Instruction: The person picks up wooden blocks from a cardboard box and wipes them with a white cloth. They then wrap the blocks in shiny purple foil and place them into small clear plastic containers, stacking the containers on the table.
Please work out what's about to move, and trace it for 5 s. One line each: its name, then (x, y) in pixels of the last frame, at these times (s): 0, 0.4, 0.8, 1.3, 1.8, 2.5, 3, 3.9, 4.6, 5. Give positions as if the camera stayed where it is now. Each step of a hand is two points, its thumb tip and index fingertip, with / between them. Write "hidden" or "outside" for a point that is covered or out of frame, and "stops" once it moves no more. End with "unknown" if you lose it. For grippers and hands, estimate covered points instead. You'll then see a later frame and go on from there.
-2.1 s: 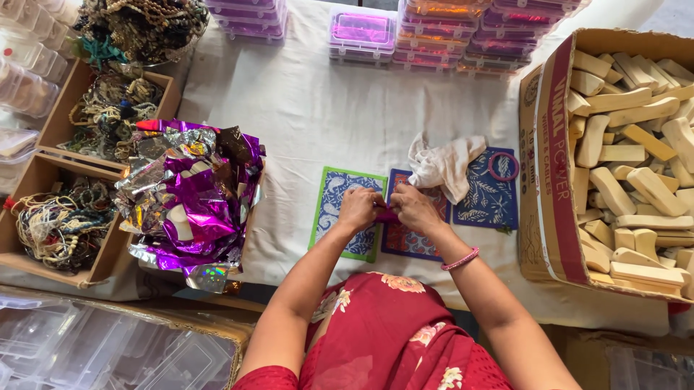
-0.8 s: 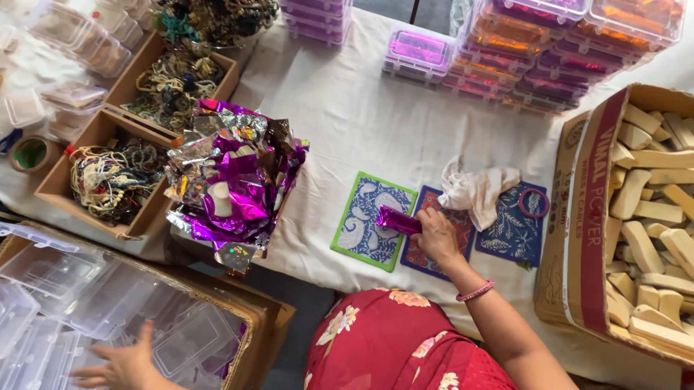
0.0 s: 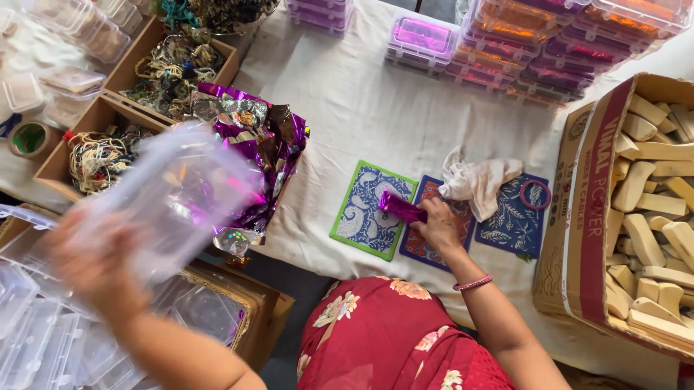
purple foil-wrapped block: (402, 208) (468, 199) (456, 200) (441, 200) (465, 188) (417, 161) (402, 189) (409, 184) stops
clear plastic container with hinged lid: (173, 200) (392, 169) (400, 184) (404, 188) (415, 184) stops
left hand: (124, 227)/(82, 214) (375, 189)/(370, 165) (386, 209)/(382, 186) (377, 213)/(386, 178) (388, 216)/(383, 163) (388, 222)/(376, 161) (388, 230)/(378, 163) (397, 198)/(403, 175) (392, 191)/(398, 179) (397, 192)/(396, 186)
right hand: (413, 226)/(420, 209) (460, 210)/(469, 206) (455, 209)/(460, 198) (442, 206)/(441, 209) (464, 197)/(456, 194) (419, 177)/(427, 163) (416, 196)/(412, 180) stops

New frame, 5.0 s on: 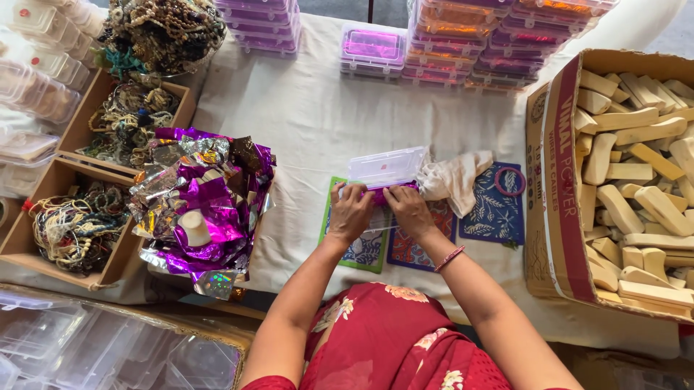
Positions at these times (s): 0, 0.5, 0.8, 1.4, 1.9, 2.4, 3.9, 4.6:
purple foil-wrapped block: (383, 195) (380, 196) (381, 190) (395, 114) (406, 111) stops
clear plastic container with hinged lid: (387, 197) (384, 197) (381, 199) (395, 121) (405, 118) stops
white cloth: (454, 179) (454, 179) (454, 179) (454, 179) (454, 179) (454, 179) (454, 179) (410, 187)
pale wooden block: hidden hidden hidden hidden hidden hidden (562, 186) (368, 213)
pale wooden block: hidden hidden hidden hidden hidden hidden (566, 200) (399, 232)
left hand: (373, 205)/(371, 199) (368, 189)/(334, 157) (376, 230)/(365, 204) (366, 229)/(357, 199) (367, 226)/(360, 198) (360, 219)/(354, 193) (380, 219)/(369, 203) (359, 190)/(363, 187)
right hand: (393, 203)/(385, 189) (391, 204)/(393, 188) (393, 217)/(411, 186) (399, 141)/(396, 133) (429, 182)/(434, 162) (562, 195)/(581, 189) (556, 196)/(555, 191) (404, 202)/(409, 190)

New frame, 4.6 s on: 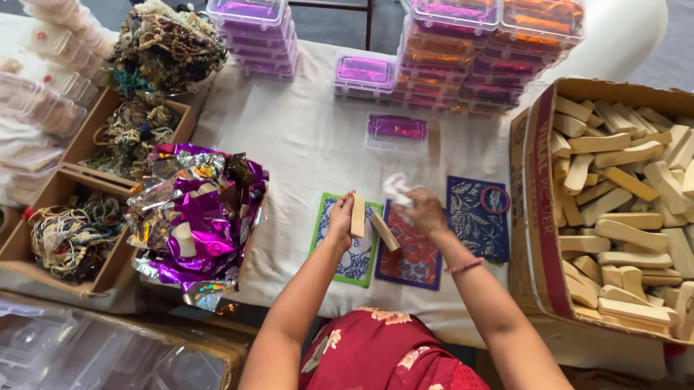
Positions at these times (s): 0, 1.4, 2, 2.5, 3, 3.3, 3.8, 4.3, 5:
white cloth: (398, 190) (379, 194) (393, 187) (390, 210) (361, 219) (376, 192) (368, 204) (370, 207) (380, 213)
pale wooden block: (358, 216) (371, 219) (379, 222) (368, 206) (350, 210) stops
left hand: (351, 194)/(356, 192) (375, 208)/(384, 201) (375, 209)/(383, 200) (376, 208)/(367, 189) (363, 203)/(373, 195) (374, 196)/(391, 194) (380, 205)/(383, 191) (373, 202)/(384, 198) (377, 204)/(389, 204)
right hand: (394, 206)/(399, 195) (393, 189)/(393, 194) (397, 183)/(400, 175) (384, 206)/(393, 197) (360, 227)/(364, 207) (376, 198)/(384, 186) (375, 210)/(378, 198) (377, 217)/(378, 203) (371, 236)/(375, 209)

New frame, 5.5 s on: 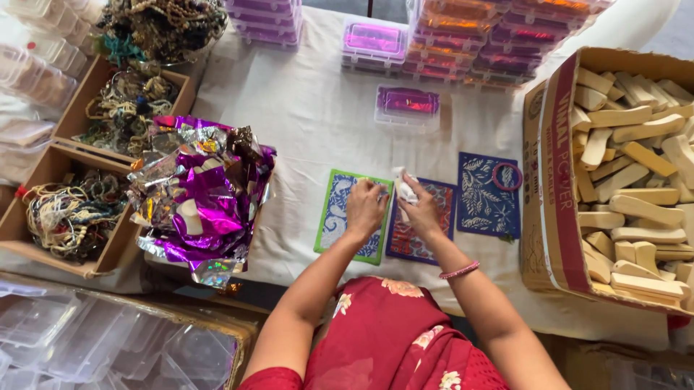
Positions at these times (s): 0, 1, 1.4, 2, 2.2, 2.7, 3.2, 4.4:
white cloth: (403, 191) (390, 183) (394, 214) (384, 211) (393, 206) (386, 196) (380, 206) (410, 177)
pale wooden block: (370, 203) (386, 218) (386, 212) (376, 197) (374, 204) (372, 192) (371, 186) (388, 211)
pale wooden block: (390, 222) (395, 234) (390, 215) (381, 196) (380, 204) (377, 191) (380, 185) (394, 213)
left hand: (389, 195)/(383, 182) (383, 196)/(391, 187) (380, 204)/(368, 196) (366, 184)/(382, 181) (366, 184)/(382, 181) (366, 183)/(385, 178) (360, 178)/(378, 172) (388, 192)/(401, 190)
right hand: (397, 199)/(403, 175) (396, 172)/(395, 166) (386, 216)/(397, 207) (380, 205)/(388, 186) (389, 200)/(389, 186) (379, 205)/(386, 183) (366, 227)/(365, 204) (404, 170)/(402, 162)

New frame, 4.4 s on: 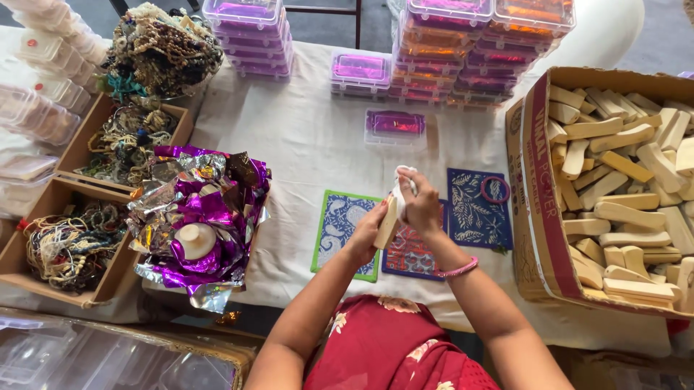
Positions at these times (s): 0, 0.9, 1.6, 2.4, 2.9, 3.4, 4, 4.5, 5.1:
white cloth: (403, 188) (416, 220) (388, 197) (391, 187) (383, 189) (409, 188) (392, 197) (419, 193) (411, 200)
pale wooden block: (384, 222) (402, 226) hidden hidden (375, 214) (376, 211) (375, 201) (387, 217) (389, 215)
pale wooden block: (390, 224) (409, 228) hidden hidden (379, 217) (383, 212) (388, 216) (393, 219) (395, 217)
left hand: (383, 205)/(396, 203) (405, 225)/(399, 213) (375, 195)/(381, 182) (380, 193)/(394, 183) (376, 198)/(393, 189) (369, 197)/(384, 194) (373, 199)/(389, 195) (383, 205)/(393, 200) (394, 202)/(401, 199)
right hand: (398, 182)/(396, 175) (394, 195)/(385, 207) (388, 193)/(393, 178) (387, 196)/(397, 172) (395, 202)/(393, 186) (404, 180)/(410, 168) (403, 193)/(414, 175) (421, 175)/(423, 177) (397, 188)/(393, 184)

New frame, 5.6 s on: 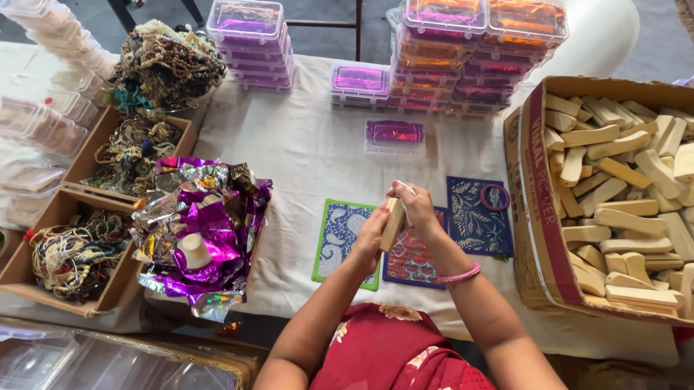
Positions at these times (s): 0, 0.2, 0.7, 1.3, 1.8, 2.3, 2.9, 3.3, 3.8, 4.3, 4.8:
white cloth: (404, 192) (386, 214) (426, 193) (386, 200) (377, 219) (376, 220) (378, 218) (381, 217) (373, 227) (385, 229) (382, 236)
pale wooden block: (389, 223) (369, 202) (393, 209) hidden hidden (364, 232) (366, 229) (369, 227) (385, 220) (401, 213) (403, 213)
pale wooden block: (395, 225) (374, 201) (397, 216) hidden hidden (367, 237) (368, 235) (372, 233) (390, 223) (407, 213) (409, 214)
left hand: (386, 211)/(393, 201) (367, 199)/(366, 188) (386, 211)/(392, 196) (369, 204)/(385, 203) (378, 238)/(362, 202) (370, 239)/(354, 204) (367, 240)/(351, 205) (366, 240)/(352, 205) (368, 237)/(360, 203) (383, 219)/(395, 220) (383, 221)/(400, 221)
right hand: (396, 186)/(392, 188) (377, 220)/(380, 203) (410, 196)/(408, 183) (379, 201)/(377, 188) (367, 227)/(372, 215) (376, 230)/(372, 213) (381, 224)/(378, 215) (384, 222)/(379, 211) (373, 239)/(366, 221) (384, 239)/(380, 218) (382, 242)/(379, 224)

